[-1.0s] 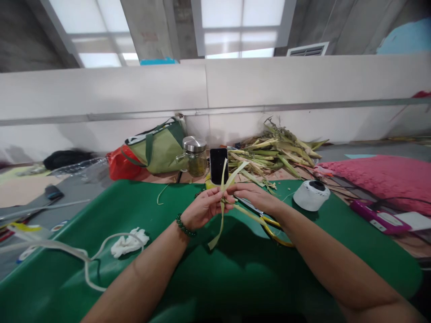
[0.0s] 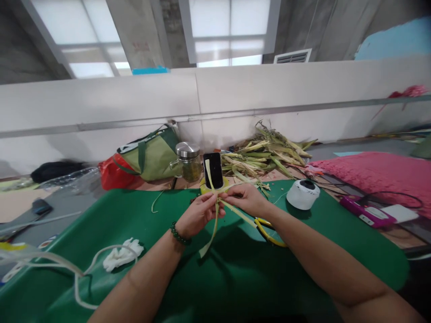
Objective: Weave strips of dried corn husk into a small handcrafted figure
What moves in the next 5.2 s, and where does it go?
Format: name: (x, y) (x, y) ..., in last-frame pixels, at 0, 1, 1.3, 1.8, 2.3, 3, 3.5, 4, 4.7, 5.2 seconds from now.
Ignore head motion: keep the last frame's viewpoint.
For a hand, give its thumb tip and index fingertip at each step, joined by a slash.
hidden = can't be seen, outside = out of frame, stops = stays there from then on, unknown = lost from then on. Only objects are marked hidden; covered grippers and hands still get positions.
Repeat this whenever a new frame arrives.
woven corn husk strips: (218, 198) (227, 209) (227, 211) (227, 210) (221, 208) (222, 210) (215, 201) (219, 201) stops
left hand: (220, 193)/(225, 196) (239, 214)/(237, 219) (241, 219)/(238, 222) (231, 209)/(235, 215) (229, 204)/(229, 212) (231, 212)/(228, 219) (216, 197)/(220, 201) (220, 201)/(224, 203) (221, 204)/(224, 209) (223, 203)/(226, 207)
right hand: (222, 198)/(220, 200) (222, 198)/(233, 205) (222, 199)/(233, 206) (224, 194)/(232, 201) (222, 204)/(224, 207) (228, 197)/(235, 204) (239, 182)/(240, 198) (228, 200)/(230, 206) (235, 190)/(236, 200) (226, 212)/(216, 199)

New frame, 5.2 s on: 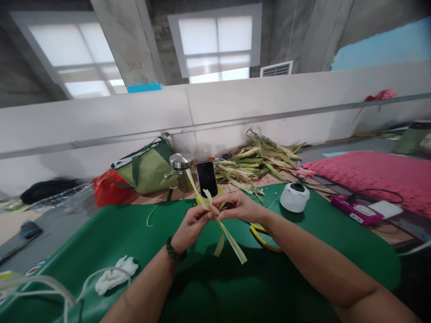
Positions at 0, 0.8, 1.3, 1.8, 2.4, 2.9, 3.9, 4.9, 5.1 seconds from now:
left hand: (216, 212)/(219, 217) (215, 206)/(218, 208) (220, 214)/(221, 209) (215, 208)/(219, 208) (215, 207)/(219, 207) (214, 208)/(219, 213) (220, 208)/(222, 214) (229, 219)/(224, 224) (227, 218)/(223, 222)
right hand: (219, 221)/(210, 209) (215, 207)/(218, 209) (215, 205)/(221, 208) (217, 202)/(221, 209) (217, 206)/(220, 212) (217, 210)/(221, 216) (216, 207)/(220, 208) (221, 198)/(230, 208) (220, 197)/(231, 206)

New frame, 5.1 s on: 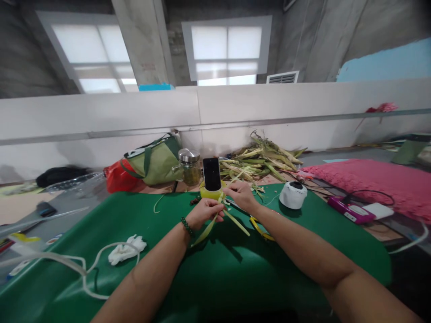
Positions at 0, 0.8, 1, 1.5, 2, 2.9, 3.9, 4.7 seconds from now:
woven corn husk strips: (221, 205) (217, 202) (213, 200) (216, 198) (219, 202) (223, 202) (221, 201) (218, 203)
left hand: (229, 206)/(225, 211) (222, 199)/(219, 204) (220, 197)/(218, 201) (219, 194)/(219, 199) (223, 197)/(224, 203) (227, 201)/(228, 208) (227, 202)/(227, 210) (223, 203)/(222, 209)
right hand: (224, 188)/(233, 197) (224, 184)/(227, 193) (223, 184)/(224, 193) (220, 200)/(221, 211) (223, 204)/(227, 209) (226, 189)/(234, 201) (219, 191)/(231, 200) (229, 193)/(234, 196)

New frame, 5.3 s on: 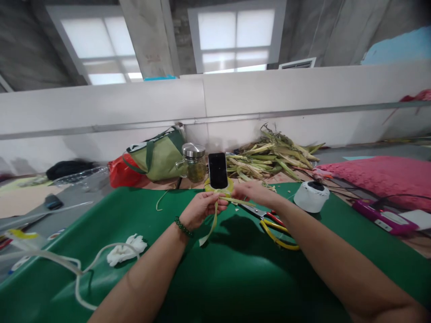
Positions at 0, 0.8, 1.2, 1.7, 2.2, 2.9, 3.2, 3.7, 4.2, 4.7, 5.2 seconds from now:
woven corn husk strips: (219, 197) (213, 191) (212, 188) (226, 197) (224, 198) (222, 192) (222, 194) (225, 199) stops
left hand: (222, 193)/(225, 195) (216, 189)/(214, 194) (216, 189)/(214, 194) (229, 200)/(228, 201) (229, 198)/(226, 202) (224, 194)/(222, 193) (223, 195)/(222, 194) (226, 190)/(221, 208) (229, 199)/(227, 203) (227, 202)/(226, 210) (225, 204)/(227, 210)
right hand: (231, 185)/(237, 197) (230, 183)/(226, 191) (234, 180)/(231, 186) (226, 203)/(232, 211) (227, 201)/(231, 209) (217, 201)/(219, 205) (219, 204)/(229, 214) (228, 205)/(239, 216) (228, 198)/(234, 208) (225, 201)/(227, 201) (228, 201)/(229, 204)

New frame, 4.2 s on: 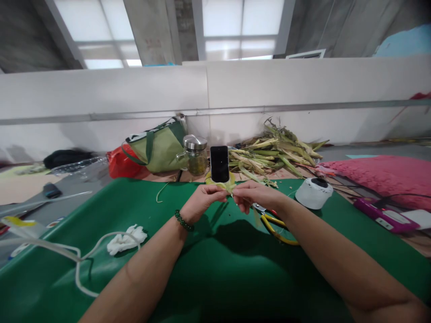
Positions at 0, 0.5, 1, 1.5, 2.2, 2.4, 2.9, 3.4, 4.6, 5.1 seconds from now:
left hand: (231, 193)/(229, 197) (228, 197)/(227, 204) (226, 198)/(228, 204) (227, 200)/(230, 206) (228, 193)/(228, 196) (232, 195)/(234, 193) (236, 196)/(234, 196) (236, 195)/(231, 197) stops
right hand: (230, 192)/(236, 202) (227, 196)/(228, 195) (230, 195)/(231, 199) (229, 198)/(232, 199) (236, 175)/(235, 182) (229, 183)/(229, 185) (231, 183)/(230, 190) (233, 187)/(231, 191) (231, 192)/(230, 187) (234, 194)/(230, 188)

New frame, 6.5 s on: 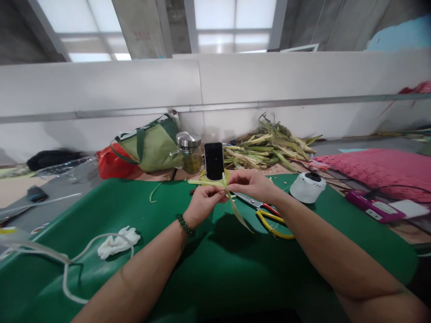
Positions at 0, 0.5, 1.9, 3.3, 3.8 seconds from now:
woven corn husk strips: (226, 188) (224, 191) (223, 190) (217, 185) (217, 186)
left hand: (231, 192)/(229, 195) (225, 196)/(227, 202) (223, 198)/(226, 202) (226, 187)/(220, 195) (225, 189)/(218, 200)
right hand: (227, 187)/(230, 187) (228, 191)/(226, 197) (229, 193)/(226, 196) (221, 188)/(215, 189) (221, 186)/(218, 191)

